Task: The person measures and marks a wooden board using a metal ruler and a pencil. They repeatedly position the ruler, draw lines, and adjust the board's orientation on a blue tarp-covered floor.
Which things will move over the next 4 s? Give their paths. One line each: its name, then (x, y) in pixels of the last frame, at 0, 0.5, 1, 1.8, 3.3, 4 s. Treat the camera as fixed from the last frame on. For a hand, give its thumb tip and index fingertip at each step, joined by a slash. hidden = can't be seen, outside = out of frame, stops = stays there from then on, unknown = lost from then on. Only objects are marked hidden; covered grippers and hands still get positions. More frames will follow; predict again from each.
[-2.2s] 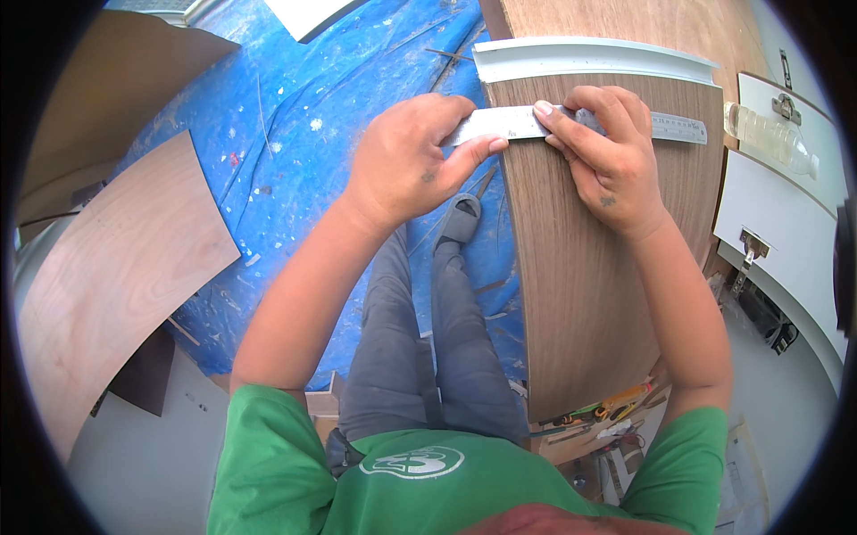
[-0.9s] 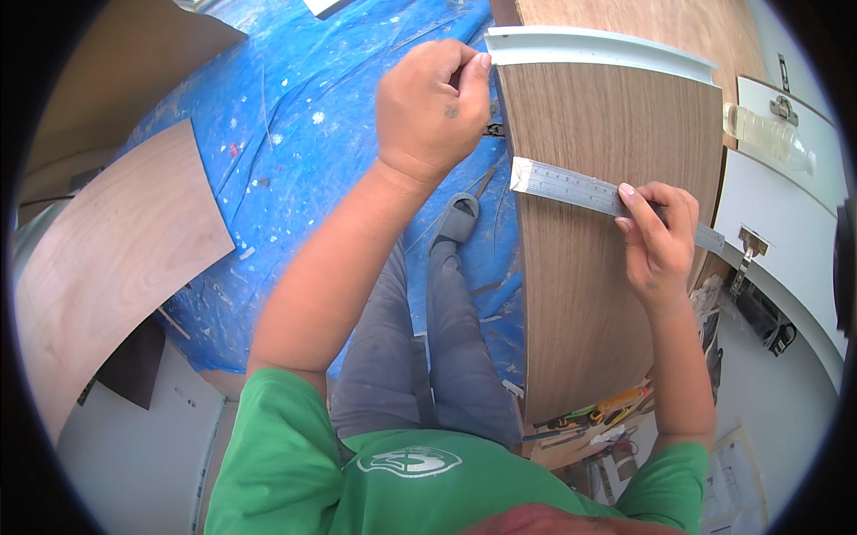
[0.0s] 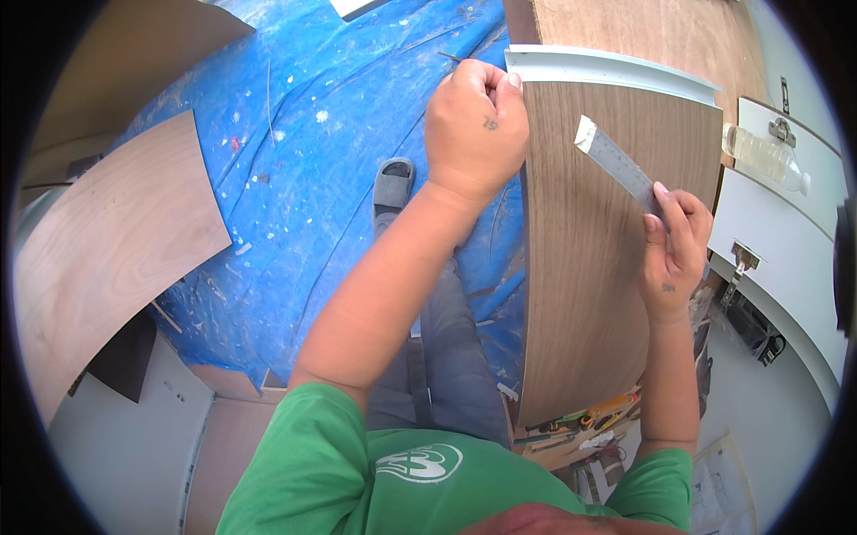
metal ruler: (648, 197) (650, 199) (650, 194) (650, 189) (627, 137) (678, 154)
left hand: (511, 80)/(501, 93) (497, 89)/(493, 94) (515, 81)/(496, 94) (523, 91)/(499, 91) (497, 242)/(489, 202) (529, 102)/(522, 75)
right hand: (650, 215)/(657, 188) (651, 218)/(659, 192) (649, 214)/(658, 188) (653, 209)/(656, 181) (638, 174)/(580, 131) (690, 187)/(673, 131)

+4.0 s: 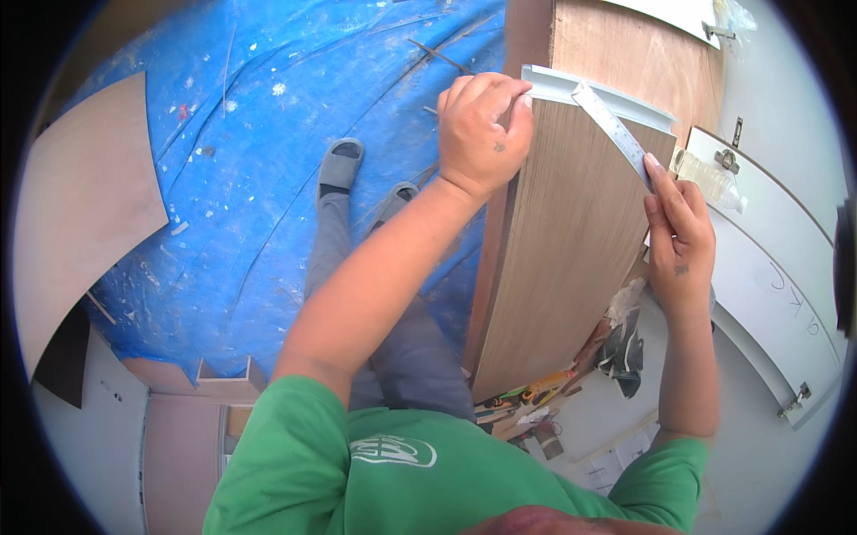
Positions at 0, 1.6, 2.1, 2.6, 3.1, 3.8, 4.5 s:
metal ruler: (649, 178) (476, 444) (471, 444) (489, 411) (497, 428) stops
wooden sanding block with black sandpaper: hidden (500, 422) (500, 422) (500, 422) (500, 417) (474, 488) (366, 527)
left hand: (525, 111)/(523, 86) (407, 417)/(409, 401) (319, 328)/(321, 299) (378, 405)/(363, 383) (364, 394)/(353, 368) (274, 210)/(270, 192) (388, 403)/(384, 370)
right hand: (649, 199)/(645, 157) (473, 438)/(470, 429) (462, 436)/(456, 434) (486, 407)/(490, 411) (479, 395)/(495, 399) (455, 456)/(448, 435) (318, 425)/(344, 384)

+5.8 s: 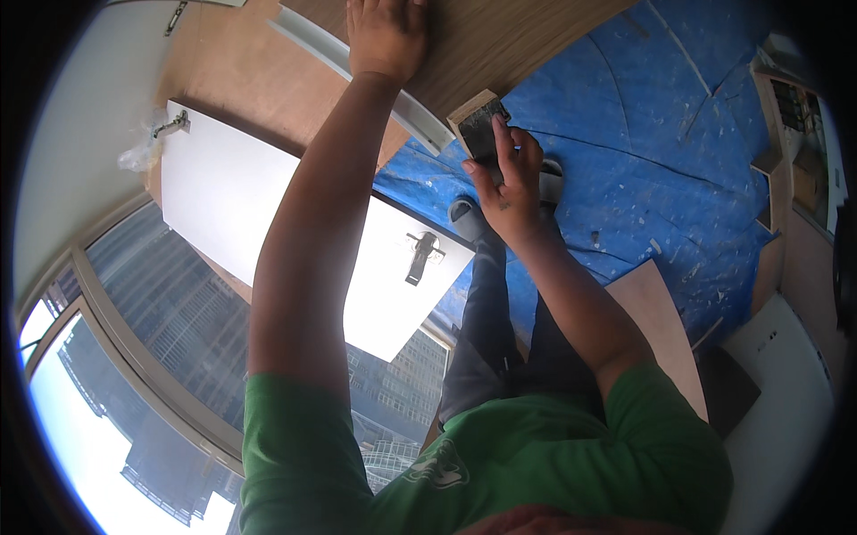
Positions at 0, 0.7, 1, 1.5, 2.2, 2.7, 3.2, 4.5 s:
wooden sanding block with black sandpaper: (487, 143) (469, 150) (456, 143) (470, 153) (522, 101) (554, 76) (503, 120) (609, 147)
left hand: outside outside outside outside (420, 6)/outside (419, 5)/outside (415, 11)/outside (592, 30)/outside
right hand: (463, 169)/(491, 121) (470, 168)/(503, 118) (471, 156)/(510, 106) (477, 167)/(509, 121) (484, 125)/(530, 86) (507, 105)/(544, 67) (479, 152)/(500, 105) (587, 135)/(585, 121)

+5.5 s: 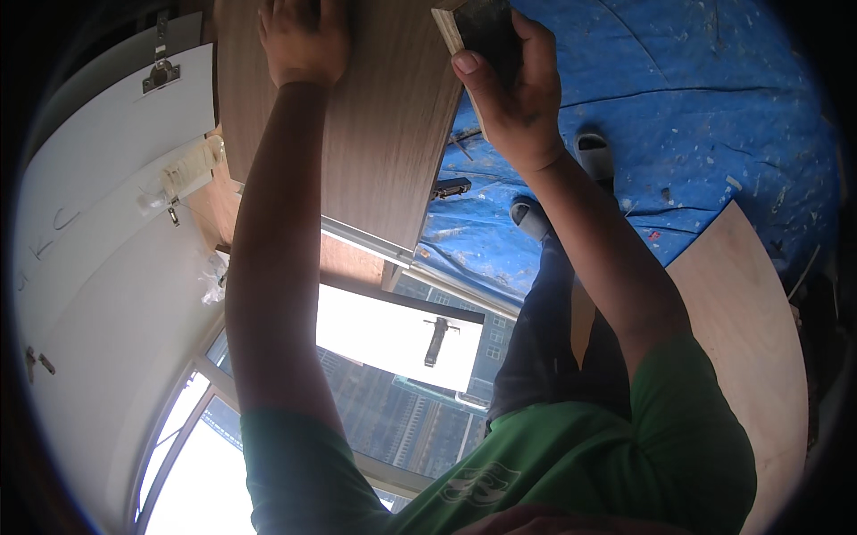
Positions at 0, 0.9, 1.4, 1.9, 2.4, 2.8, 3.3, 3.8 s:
wooden sanding block with black sandpaper: (485, 47) (463, 149) (475, 119) (470, 93) (452, 122) outside (645, 165) (634, 174)
left hand: outside outside outside outside outside outside (440, 181)/(423, 124) unknown
right hand: (447, 70)/(490, 16) (443, 183)/(479, 121) (449, 148)/(488, 89) (440, 130)/(486, 62) (442, 165)/(464, 94) (480, 11)/outside (633, 179)/(654, 145) (621, 188)/(637, 151)

